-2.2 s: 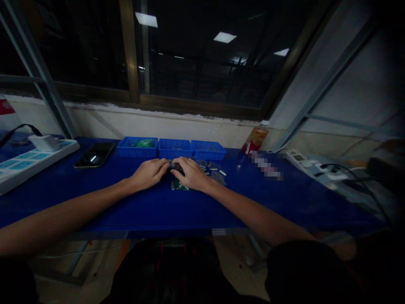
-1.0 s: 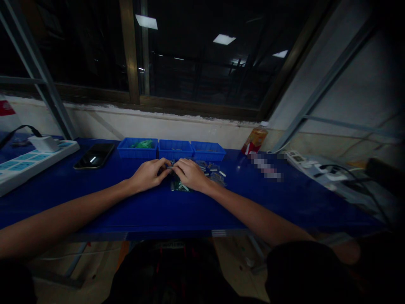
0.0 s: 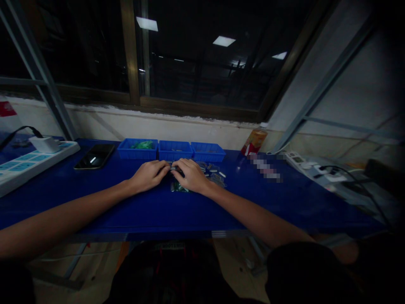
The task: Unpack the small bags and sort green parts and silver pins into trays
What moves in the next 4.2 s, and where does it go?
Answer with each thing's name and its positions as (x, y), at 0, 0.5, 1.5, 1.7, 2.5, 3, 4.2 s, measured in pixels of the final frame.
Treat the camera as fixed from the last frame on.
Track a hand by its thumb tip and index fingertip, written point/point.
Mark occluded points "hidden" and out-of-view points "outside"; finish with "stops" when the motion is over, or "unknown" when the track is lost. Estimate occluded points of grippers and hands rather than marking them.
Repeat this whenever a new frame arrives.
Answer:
left hand: (168, 168)/(167, 172) (170, 171)/(170, 168) (169, 169)/(170, 168) (169, 169)/(168, 173) (170, 170)/(171, 168) stops

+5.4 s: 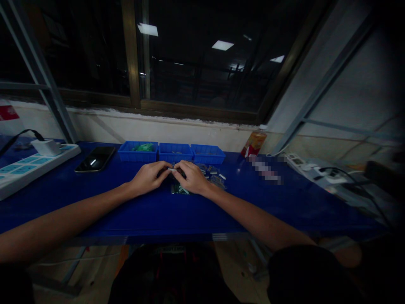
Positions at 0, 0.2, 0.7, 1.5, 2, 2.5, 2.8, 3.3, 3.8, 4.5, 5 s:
small bag with silver pin: (173, 170) (172, 170) (171, 171) (172, 169) (173, 170) (173, 169) (172, 170) (172, 171) (196, 151) (193, 152) hidden
left hand: (170, 171)/(172, 168) (169, 170)/(170, 171) (170, 174)/(171, 169) (170, 173)/(171, 168) (169, 170)/(170, 169) (170, 170)/(171, 169) (170, 168)/(169, 173) (169, 169)/(163, 176) (171, 180)/(175, 173) (166, 177)/(166, 175) (169, 171)/(169, 170)
right hand: (174, 172)/(174, 172) (174, 174)/(174, 171) (174, 171)/(175, 174) (175, 170)/(175, 171) (174, 173)/(174, 171) (174, 172)/(174, 169) (173, 174)/(173, 170) (172, 172)/(174, 171) (197, 153)/(197, 151) (193, 154)/(192, 150) (175, 174)/(174, 168)

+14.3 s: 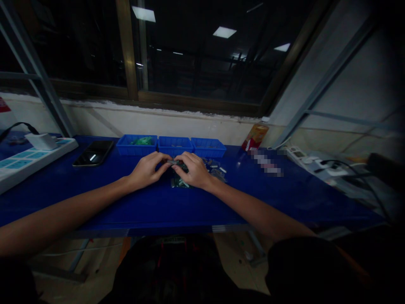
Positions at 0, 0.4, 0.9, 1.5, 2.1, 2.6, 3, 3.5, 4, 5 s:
small bag with silver pin: (173, 162) (173, 163) (173, 163) (187, 147) (193, 146) (192, 146) (192, 146) (192, 146) (192, 146) hidden
left hand: (169, 164)/(170, 161) (169, 164)/(169, 163) (169, 165)/(171, 162) (171, 173)/(179, 167) (169, 172)/(170, 166) (172, 169)/(170, 168) (171, 170)/(169, 169) (170, 170)/(169, 169) (170, 169)/(169, 169) (170, 162)/(169, 163)
right hand: (174, 167)/(174, 162) (174, 166)/(173, 163) (174, 167)/(174, 162) (189, 150)/(188, 147) (194, 147)/(195, 145) (193, 148)/(194, 146) (193, 147)/(194, 146) (193, 147)/(194, 146) (193, 148)/(194, 146) (176, 166)/(176, 163)

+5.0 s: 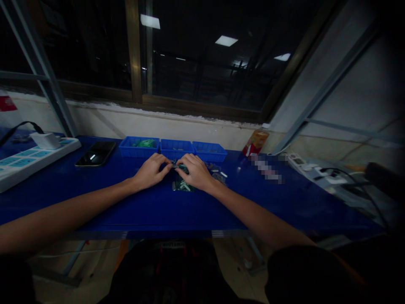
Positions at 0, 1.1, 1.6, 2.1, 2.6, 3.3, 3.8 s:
left hand: (171, 165)/(170, 166) (171, 166)/(171, 163) (171, 164)/(170, 163) (171, 166)/(173, 162) (171, 167)/(173, 166) (170, 162)/(166, 176) (171, 161)/(165, 178)

